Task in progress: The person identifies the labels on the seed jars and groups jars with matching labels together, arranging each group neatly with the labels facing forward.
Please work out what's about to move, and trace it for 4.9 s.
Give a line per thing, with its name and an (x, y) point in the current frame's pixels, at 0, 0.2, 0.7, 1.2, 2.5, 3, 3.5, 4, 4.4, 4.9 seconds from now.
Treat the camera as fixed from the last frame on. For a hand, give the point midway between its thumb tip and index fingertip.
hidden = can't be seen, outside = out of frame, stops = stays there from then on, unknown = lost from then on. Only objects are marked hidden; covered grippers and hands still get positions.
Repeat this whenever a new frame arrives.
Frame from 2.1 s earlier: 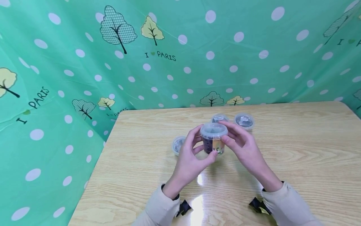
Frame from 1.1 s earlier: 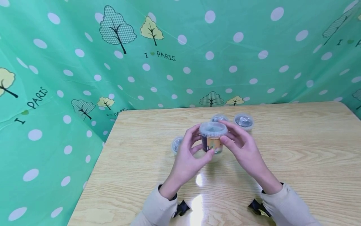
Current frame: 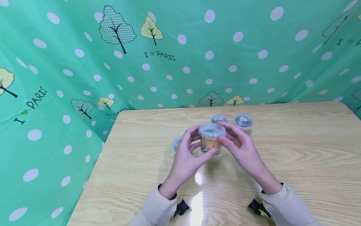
seed jar with orange label: (212, 139) (210, 139) (212, 138) (209, 138) (208, 139) (209, 139) (207, 138) (198, 133) (190, 130) (183, 124)
left hand: (207, 138) (206, 138) (207, 138) (205, 136) (202, 133) (202, 133) (201, 132) (189, 128) (182, 124) (177, 118)
right hand: (217, 130) (217, 130) (218, 130) (218, 129) (216, 131) (216, 132) (214, 131) (203, 127) (195, 124) (187, 120)

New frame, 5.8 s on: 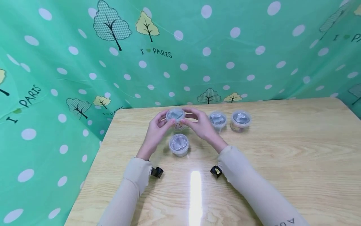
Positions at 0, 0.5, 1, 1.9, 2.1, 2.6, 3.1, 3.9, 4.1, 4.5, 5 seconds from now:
left hand: (169, 115) (170, 117) (171, 119) (165, 116) (164, 114) (168, 110) (182, 111) (202, 117) (206, 119) (210, 119) (212, 121)
right hand: (180, 115) (180, 117) (180, 119) (180, 118) (181, 117) (190, 113) (207, 112) (217, 118) (216, 118) (216, 120) (215, 123)

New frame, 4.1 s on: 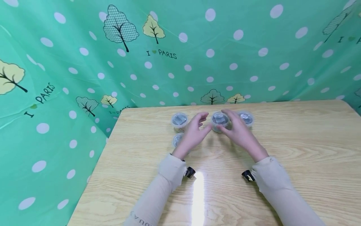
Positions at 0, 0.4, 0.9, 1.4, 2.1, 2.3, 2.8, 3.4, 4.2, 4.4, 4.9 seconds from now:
seed jar with teal label: (221, 122) (219, 122) (218, 123) (218, 122) (217, 121) (218, 121) (216, 122) (215, 131) (210, 134) stops
left hand: (209, 119) (213, 118) (215, 121) (214, 121) (213, 117) (213, 116) (212, 116) (207, 125) (203, 133) (205, 133) (209, 134)
right hand: (219, 118) (218, 120) (218, 123) (217, 123) (219, 121) (219, 121) (218, 122) (219, 131) stops

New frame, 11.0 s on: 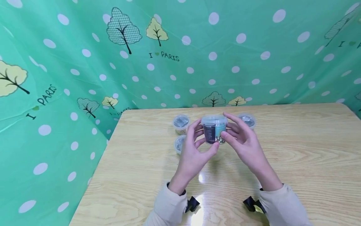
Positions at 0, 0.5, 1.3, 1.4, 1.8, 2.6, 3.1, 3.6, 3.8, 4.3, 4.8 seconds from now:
left hand: (209, 132) (207, 131) (207, 132) (207, 132) (207, 131) (207, 131) (208, 131) (207, 131) (207, 131) (206, 132) (202, 127)

